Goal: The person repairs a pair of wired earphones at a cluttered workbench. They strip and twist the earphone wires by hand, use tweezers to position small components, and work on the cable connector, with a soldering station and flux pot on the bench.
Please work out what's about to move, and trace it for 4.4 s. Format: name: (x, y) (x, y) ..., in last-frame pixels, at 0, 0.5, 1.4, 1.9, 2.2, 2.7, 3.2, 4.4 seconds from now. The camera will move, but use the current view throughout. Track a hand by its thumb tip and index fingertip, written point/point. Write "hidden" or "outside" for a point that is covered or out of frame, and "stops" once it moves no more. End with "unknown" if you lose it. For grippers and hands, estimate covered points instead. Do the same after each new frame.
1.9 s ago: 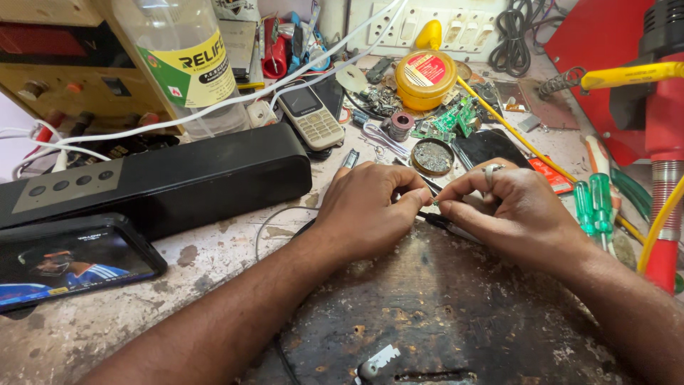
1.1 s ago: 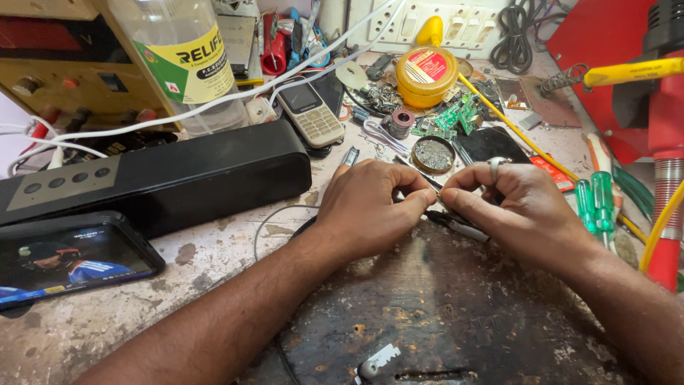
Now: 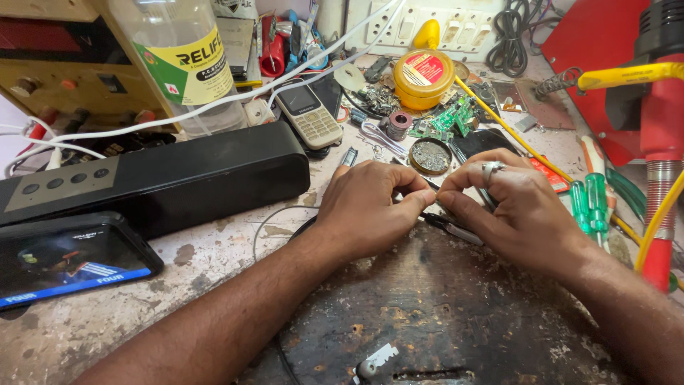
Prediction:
right hand: (445, 203)/(447, 189) (445, 199)/(444, 191) (446, 203)/(443, 189) (452, 208)/(448, 196) (445, 211)/(445, 200) (445, 208)/(450, 208) stops

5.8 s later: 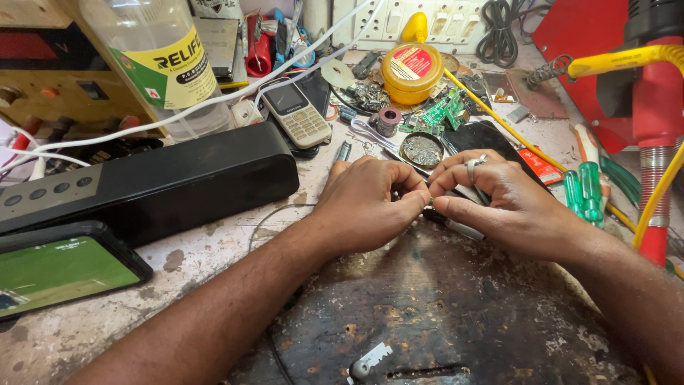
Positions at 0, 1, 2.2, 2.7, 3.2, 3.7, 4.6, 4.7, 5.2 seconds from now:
yellow soldering iron: (586, 66) (586, 66) (554, 95) (529, 114) (654, 115) (649, 201) (631, 197) (633, 197) (671, 184)
right hand: (439, 208)/(434, 199) (470, 166)/(465, 157) (598, 63)/(598, 71) (559, 80)/(559, 99) (633, 113)/(629, 122) (653, 195)/(656, 196) outside/(672, 195) outside/(672, 194) outside/(664, 181)

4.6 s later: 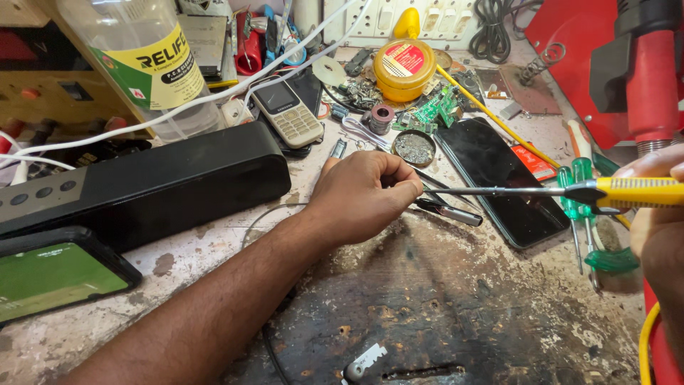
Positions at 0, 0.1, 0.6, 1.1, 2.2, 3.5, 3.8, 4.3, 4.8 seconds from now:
yellow soldering iron: (625, 192) (627, 192) (665, 179) outside (584, 53) stops
left hand: (415, 187)/(409, 194) (415, 187)/(409, 194) (416, 189)/(408, 194) (413, 190)/(407, 192) (414, 189)/(409, 189) (399, 172)/(414, 162) (377, 187)/(405, 148) (401, 218)/(401, 196) (395, 203)/(400, 189)
right hand: outside/(665, 189) outside/(665, 189) outside/(658, 176) outside (431, 208)/(436, 184) (456, 191)/(447, 181) (434, 237)/(428, 198) (425, 226)/(419, 177) (431, 210)/(433, 196)

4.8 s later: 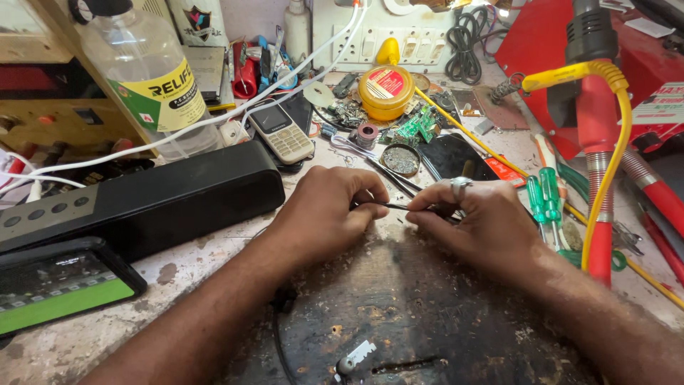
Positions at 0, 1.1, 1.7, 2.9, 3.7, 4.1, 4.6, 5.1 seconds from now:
black earphones with silver casing: (399, 206) (398, 205) (406, 207) (404, 218) (407, 224) (409, 221) stops
left hand: (380, 213)/(385, 201) (384, 207)/(389, 200) (393, 204)/(397, 215) (379, 226)/(403, 208) (400, 221)/(397, 233) (403, 219)/(399, 232) (401, 219)/(400, 231) (398, 215)/(400, 227)
right hand: (413, 219)/(415, 207) (427, 212)/(414, 182) (433, 210)/(422, 190) (423, 222)/(417, 211) (423, 229)/(416, 219) (425, 230)/(419, 220) (424, 225)/(416, 215) (423, 226)/(414, 205)

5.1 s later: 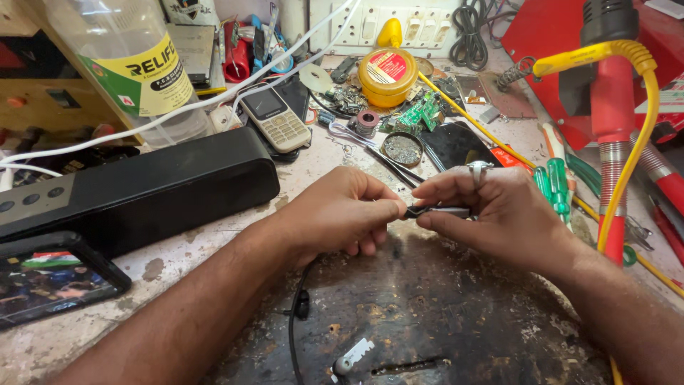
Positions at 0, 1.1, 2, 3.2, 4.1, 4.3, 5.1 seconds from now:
black earphones with silver casing: (410, 212) (409, 207) (410, 196) (412, 206) (410, 202) (412, 203) (407, 205)
left hand: (402, 210)/(404, 222) (402, 208)/(398, 222) (406, 196)/(401, 206) (408, 206)/(404, 221) stops
right hand: (429, 222)/(419, 199) (430, 213)/(425, 201) (424, 205)/(430, 189) (428, 213)/(416, 193) (429, 205)/(420, 192) (431, 208)/(415, 189) (422, 211)/(418, 202)

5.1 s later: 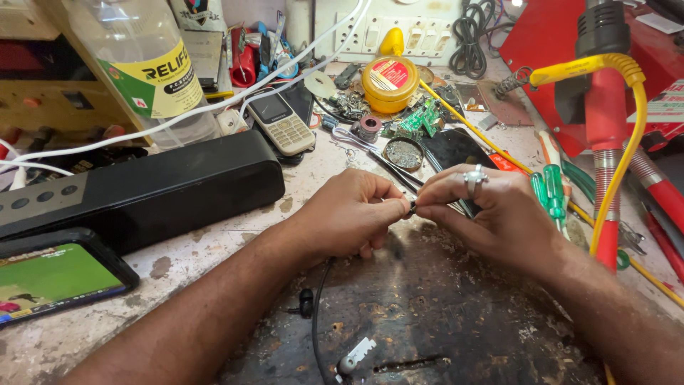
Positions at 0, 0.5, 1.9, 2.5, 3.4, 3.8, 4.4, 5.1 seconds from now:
left hand: (411, 206)/(405, 221) (402, 203)/(402, 220) (408, 195)/(404, 213) (407, 192)/(407, 210) (410, 200)/(406, 217) (408, 203)/(408, 218) (408, 200)/(404, 220) (415, 206)/(413, 217)
right hand: (426, 213)/(423, 204) (428, 213)/(418, 203) (426, 196)/(433, 186) (433, 203)/(417, 191) (440, 219)/(420, 203) (437, 220)/(418, 204) (426, 219)/(427, 202) (431, 210)/(421, 201)

